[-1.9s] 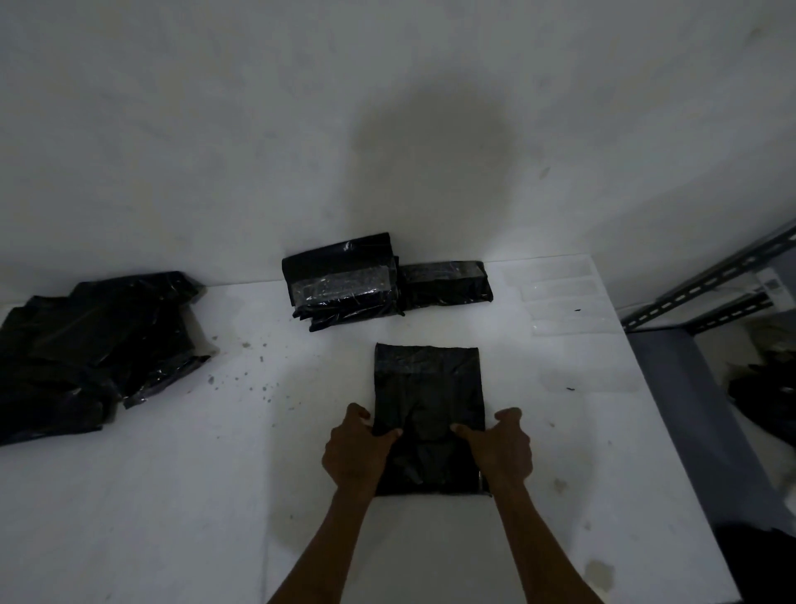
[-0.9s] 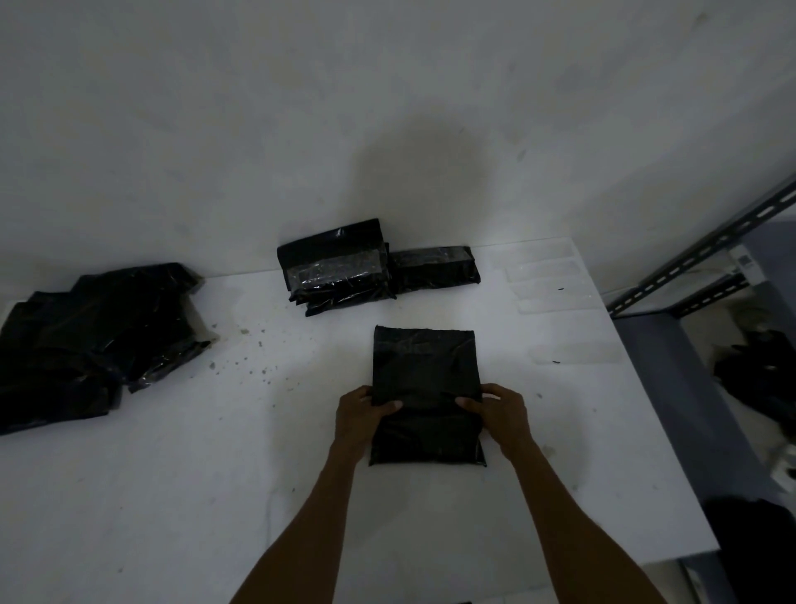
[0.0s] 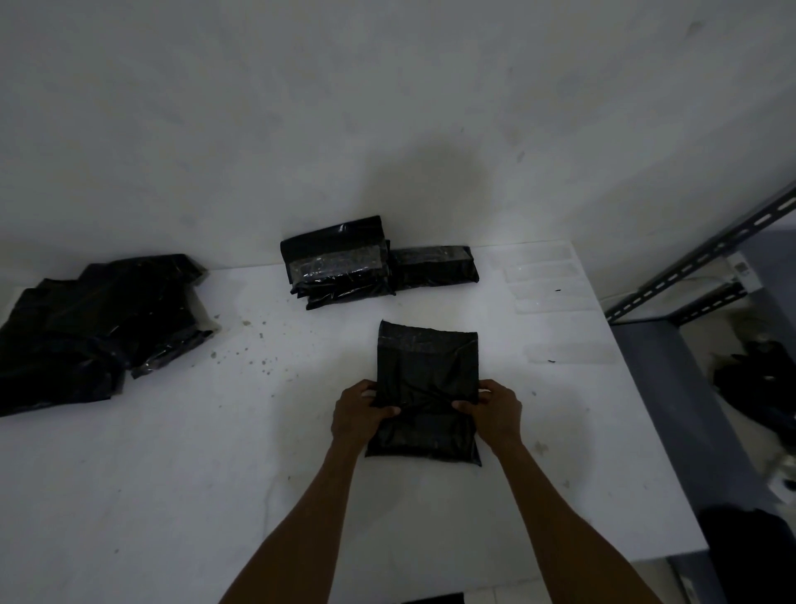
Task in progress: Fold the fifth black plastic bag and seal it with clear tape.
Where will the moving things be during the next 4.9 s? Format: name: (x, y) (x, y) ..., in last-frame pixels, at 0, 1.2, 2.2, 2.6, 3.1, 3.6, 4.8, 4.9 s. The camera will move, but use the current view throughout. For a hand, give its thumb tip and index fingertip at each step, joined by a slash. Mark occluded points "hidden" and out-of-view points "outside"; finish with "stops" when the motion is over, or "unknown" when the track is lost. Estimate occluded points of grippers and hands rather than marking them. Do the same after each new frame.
black plastic bag: (427, 394) (427, 434) (429, 444) (428, 443) (429, 441) (424, 444) stops
left hand: (405, 415)/(387, 398) (371, 432)/(377, 420) (374, 393)/(366, 393) (379, 393)/(367, 395) (385, 393)/(367, 401) (386, 427)/(371, 412) (383, 401)/(360, 405) (391, 418)/(362, 413)
right hand: (452, 407)/(467, 391) (493, 436)/(481, 428) (476, 394)/(487, 392) (478, 397)/(490, 393) (478, 400)/(502, 400) (456, 443)/(486, 413) (460, 438)/(491, 413) (466, 437)/(498, 417)

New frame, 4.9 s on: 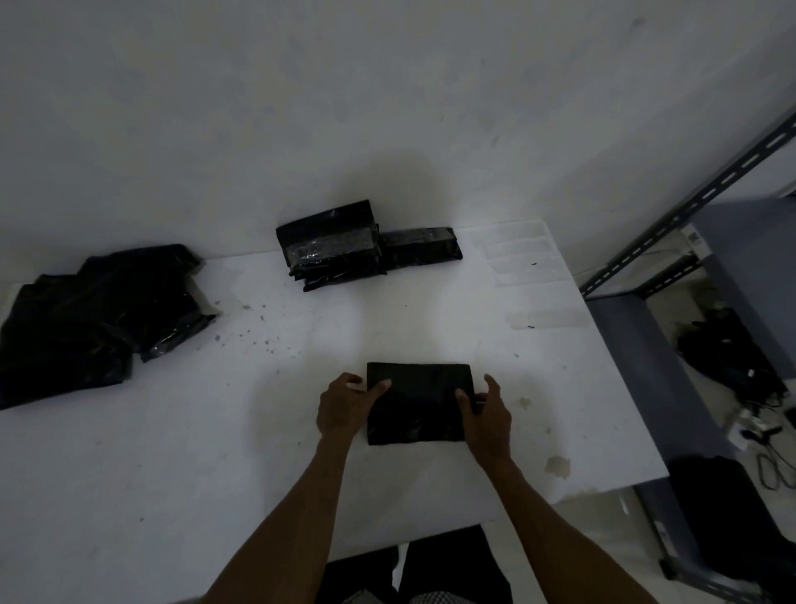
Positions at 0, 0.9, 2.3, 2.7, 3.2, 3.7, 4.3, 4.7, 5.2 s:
black plastic bag: (419, 403) (421, 380) (421, 345) (421, 344) (423, 331) (425, 330) (431, 326) (445, 318) (448, 316)
left hand: (391, 381)/(363, 382) (382, 386)/(366, 354) (400, 373)/(404, 345) (400, 378)/(401, 349) (402, 357)/(410, 334) (413, 351)/(406, 323) (417, 353)/(421, 324) (435, 344)/(433, 319) (438, 330)/(434, 314)
right hand: (459, 394)/(486, 376) (453, 386)/(462, 369) (450, 373)/(448, 337) (458, 377)/(446, 343) (453, 363)/(442, 331) (459, 365)/(447, 331) (475, 367)/(463, 331) (558, 334)/(565, 306) (587, 322)/(594, 321)

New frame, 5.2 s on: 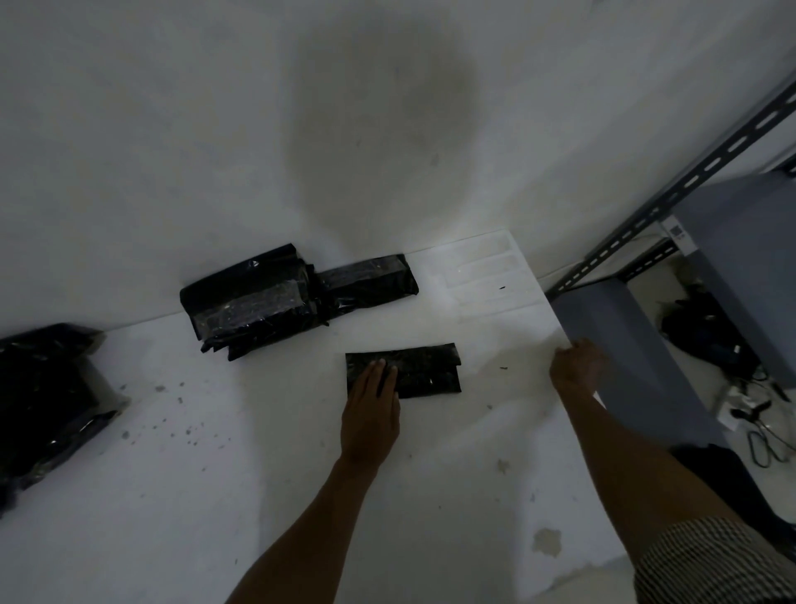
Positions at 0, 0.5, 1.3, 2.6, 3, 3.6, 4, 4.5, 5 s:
clear tape strip: (524, 355) (521, 352) (423, 344) (401, 372) (404, 370) (404, 370) (399, 370) stops
left hand: (394, 393)/(388, 371) (394, 398)/(387, 373) (358, 356)/(383, 371) (360, 387)/(358, 390) (359, 377)/(363, 366) (367, 383)/(366, 368) (381, 383)/(384, 373) (371, 409)/(382, 385) (383, 417)/(380, 375)
right hand: (567, 355)/(575, 351) (553, 360)/(557, 345) (473, 313)/(482, 305) (451, 358)/(454, 359) (450, 360)/(457, 342) (451, 370)/(450, 356) (429, 382)/(424, 371) (426, 395)/(418, 376) (427, 406)/(419, 372)

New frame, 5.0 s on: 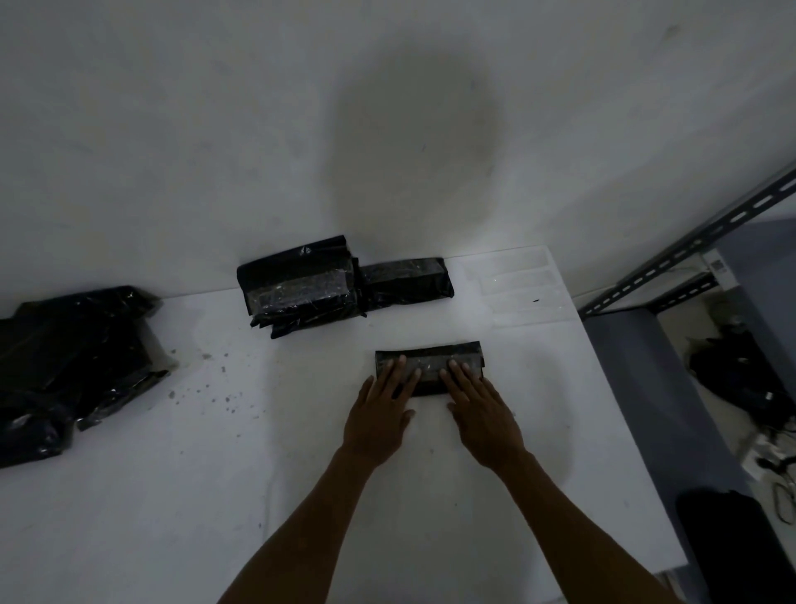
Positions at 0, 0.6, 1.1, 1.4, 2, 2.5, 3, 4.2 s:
left hand: (410, 409)/(412, 369) (410, 406)/(408, 365) (425, 408)/(402, 364) (418, 410)/(402, 364) (413, 410)/(407, 366) (404, 407)/(408, 365) (404, 408)/(410, 360) (376, 375)/(371, 348)
right hand: (453, 404)/(449, 370) (444, 401)/(443, 367) (447, 395)/(456, 364) (451, 394)/(461, 366) (459, 386)/(454, 366) (464, 395)/(444, 361) (478, 400)/(458, 360) (420, 392)/(426, 348)

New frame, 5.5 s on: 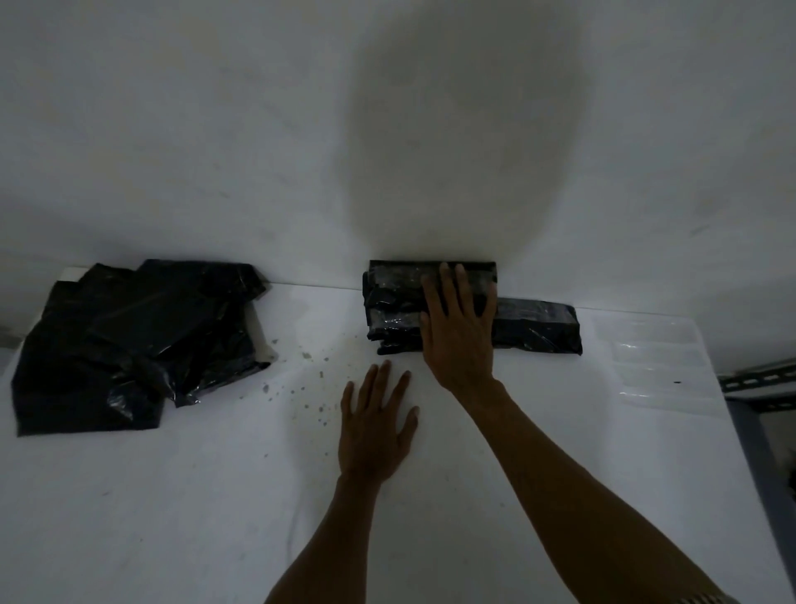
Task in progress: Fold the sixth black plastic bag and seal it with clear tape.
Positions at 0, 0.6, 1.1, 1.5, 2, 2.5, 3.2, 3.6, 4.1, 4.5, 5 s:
black plastic bag: (180, 311) (180, 311) (188, 309) (243, 328) (425, 442) (493, 495) (497, 492) (494, 491) (495, 495) (500, 493) (494, 491)
left hand: (412, 407)/(401, 371) (394, 410)/(389, 378) (196, 343)/(150, 308) (240, 402)/(214, 373) (463, 514)/(444, 492) (492, 509)/(470, 470) (467, 423)/(444, 393) (451, 405)/(452, 400) (460, 401)/(457, 403) (480, 417)/(466, 390) (490, 470)/(470, 414)
right hand: (427, 310)/(436, 276) (437, 403)/(458, 374) (412, 411)/(432, 379) (409, 413)/(425, 385) (463, 454)/(491, 428) (511, 503)/(509, 469) (562, 440)/(584, 427) (567, 426)/(565, 424) (571, 418)/(570, 420) (570, 430)/(571, 420) (526, 464)/(535, 430)

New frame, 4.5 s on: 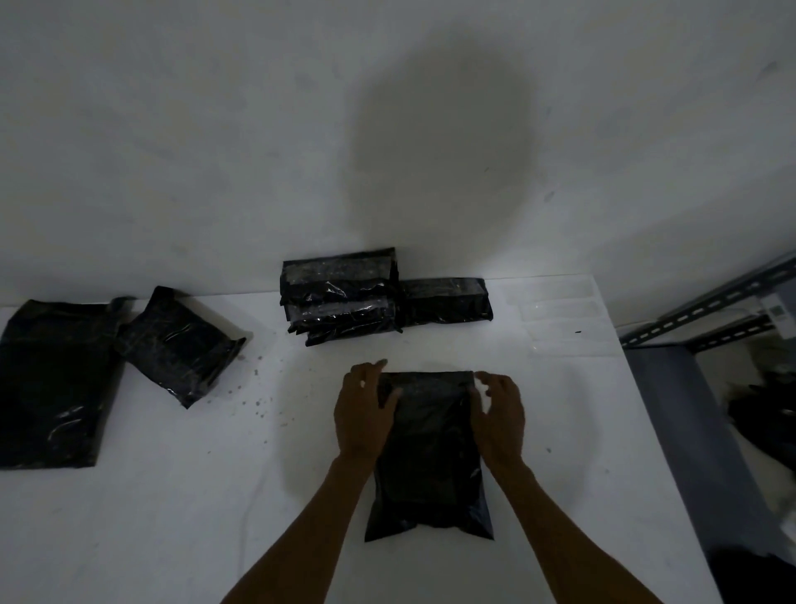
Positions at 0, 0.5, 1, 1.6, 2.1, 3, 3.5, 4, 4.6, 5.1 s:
left hand: (397, 386)/(384, 365) (412, 431)/(394, 387) (398, 422)/(392, 387) (393, 426)/(385, 382) (397, 425)/(386, 386) (409, 423)/(394, 377) (400, 424)/(389, 377) (392, 421)/(369, 424) (404, 435)/(384, 419) (410, 440)/(390, 417)
right hand: (476, 386)/(479, 377) (441, 421)/(452, 391) (422, 427)/(451, 384) (427, 435)/(435, 405) (434, 424)/(435, 395) (426, 422)/(424, 385) (444, 414)/(444, 383) (467, 425)/(484, 427) (453, 441)/(474, 421) (450, 449)/(467, 423)

